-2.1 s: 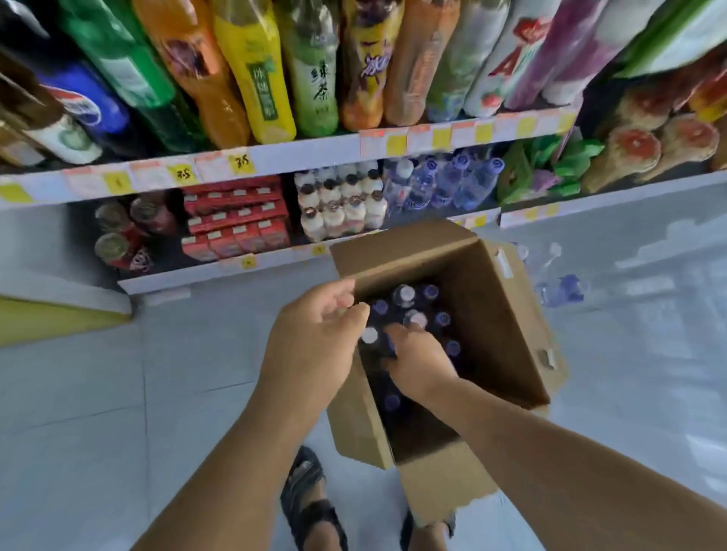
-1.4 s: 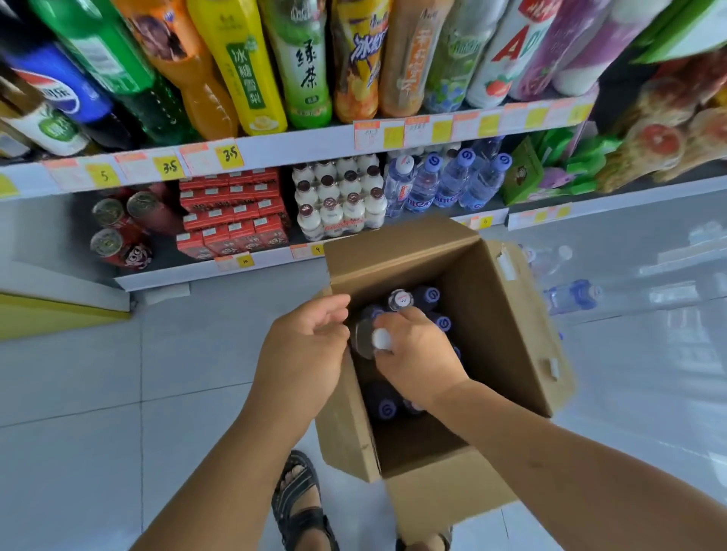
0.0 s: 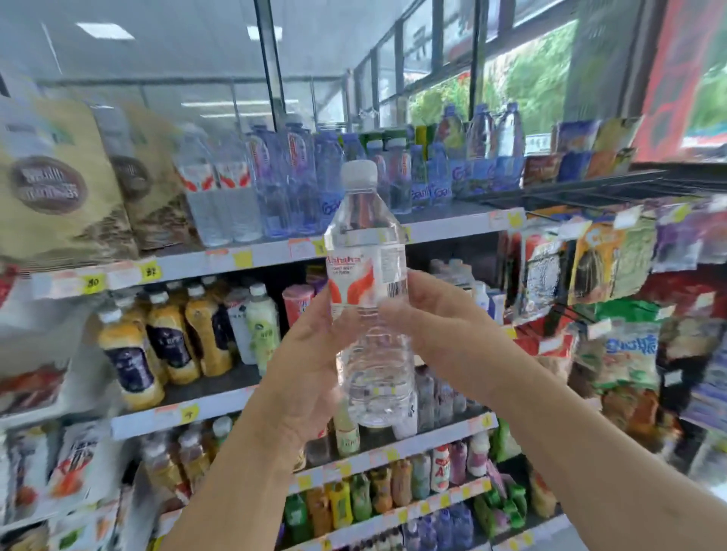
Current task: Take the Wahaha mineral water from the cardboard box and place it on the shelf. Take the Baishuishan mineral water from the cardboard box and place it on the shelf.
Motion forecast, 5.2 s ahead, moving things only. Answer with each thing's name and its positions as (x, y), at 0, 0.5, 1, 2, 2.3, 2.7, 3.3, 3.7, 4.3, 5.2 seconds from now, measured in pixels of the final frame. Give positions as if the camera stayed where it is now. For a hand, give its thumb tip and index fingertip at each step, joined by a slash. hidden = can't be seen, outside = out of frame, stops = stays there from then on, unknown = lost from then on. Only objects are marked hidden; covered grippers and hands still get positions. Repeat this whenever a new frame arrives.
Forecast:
Wahaha water bottle with red and white label: (369, 295) (344, 263) (316, 233) (195, 179) (198, 193) stops
left hand: (362, 313)/(373, 277) (383, 321)/(345, 236) (340, 254)/(309, 220) (189, 196)/(171, 157) (188, 208)/(178, 180) (195, 215)/(183, 179) (227, 224)/(217, 201) (341, 374)/(335, 358) outside outside
right hand: (375, 304)/(358, 286) (320, 284)/(352, 228) (335, 249)/(329, 217) (175, 208)/(198, 187) (171, 215)/(182, 190) (178, 219)/(201, 182) (240, 243)/(250, 225) (361, 388)/(361, 373) outside outside

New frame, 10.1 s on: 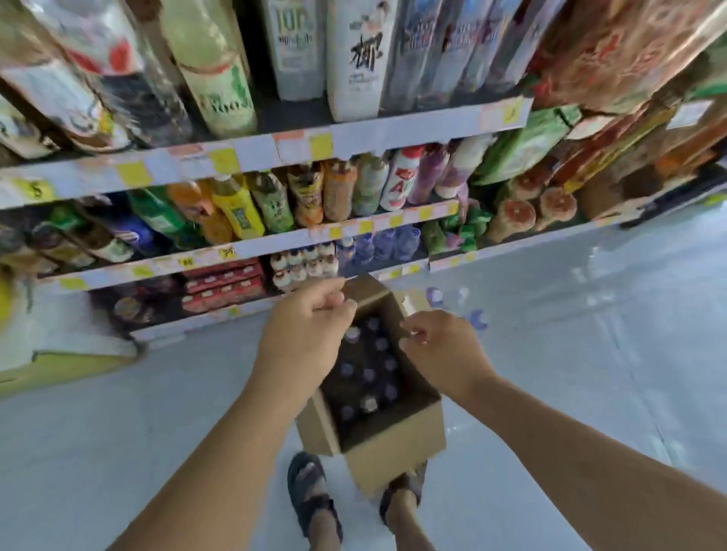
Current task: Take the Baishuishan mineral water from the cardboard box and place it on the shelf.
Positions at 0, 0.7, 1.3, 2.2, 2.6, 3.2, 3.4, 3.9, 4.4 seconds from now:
white-capped Baishuishan water bottle: (353, 336) (347, 336) (369, 348) hidden hidden hidden hidden hidden hidden
left hand: (355, 299)/(350, 276) (336, 338)/(336, 325) (358, 365)/(350, 324) unknown
right hand: (405, 344)/(400, 338) (350, 337)/(347, 329) (379, 345)/(378, 332) unknown

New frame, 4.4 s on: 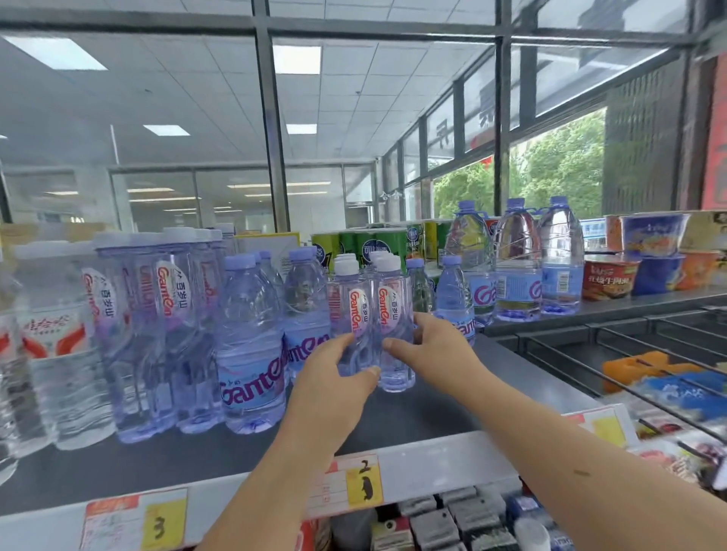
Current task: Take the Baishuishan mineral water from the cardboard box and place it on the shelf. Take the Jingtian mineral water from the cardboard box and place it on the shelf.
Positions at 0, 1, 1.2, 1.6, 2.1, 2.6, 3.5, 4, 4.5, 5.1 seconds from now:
white-capped Baishuishan water bottle: (393, 325) hidden hidden hidden hidden hidden hidden (380, 313) stops
Jingtian water bottle with blue cap and label: outside outside outside outside outside outside hidden hidden outside (305, 339)
left hand: (375, 365)/(355, 327) outside outside outside outside outside unknown
right hand: (384, 341)/(390, 329) outside outside unknown

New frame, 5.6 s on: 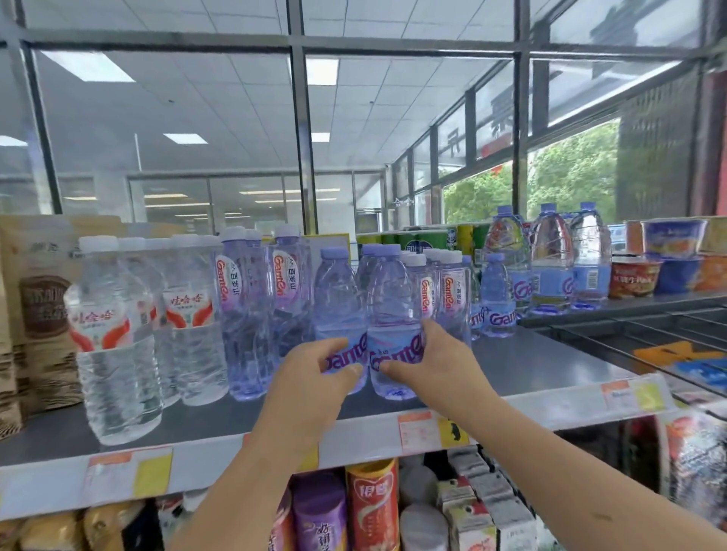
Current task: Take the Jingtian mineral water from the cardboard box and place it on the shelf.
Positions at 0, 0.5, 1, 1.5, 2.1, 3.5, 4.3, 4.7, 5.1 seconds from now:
Jingtian water bottle with blue cap and label: (393, 324) (388, 316) (386, 307) stops
Jingtian water bottle with blue cap and label: outside outside outside outside outside outside outside (483, 437) (390, 302)
left hand: (354, 363)/(344, 335) (354, 362)/(347, 335) (375, 385)/(372, 356) outside outside outside outside (505, 495)/(480, 423) (327, 337)/(340, 323)
right hand: (380, 364)/(403, 336) (377, 355)/(409, 333) (393, 379)/(408, 360) outside outside outside outside outside/(463, 470) (367, 362)/(394, 318)

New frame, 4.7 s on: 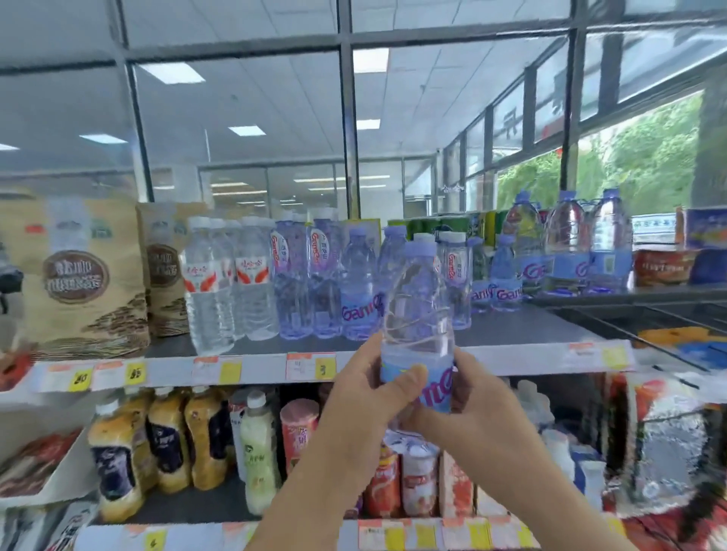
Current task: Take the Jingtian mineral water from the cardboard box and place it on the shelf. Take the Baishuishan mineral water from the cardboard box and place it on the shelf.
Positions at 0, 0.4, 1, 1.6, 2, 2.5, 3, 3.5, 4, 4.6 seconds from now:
Jingtian water bottle with blue cap and label: (417, 335) (384, 264) (354, 290) stops
left hand: (428, 369)/(426, 336) (338, 283)/(353, 280) (330, 288)/(349, 286) (335, 305)/(343, 294) (379, 426)/(389, 420) outside outside outside outside outside
right hand: (397, 407)/(405, 354) (367, 304)/(391, 278) (340, 326)/(363, 303) (352, 331)/(367, 306) (409, 471)/(407, 450) outside outside outside outside outside

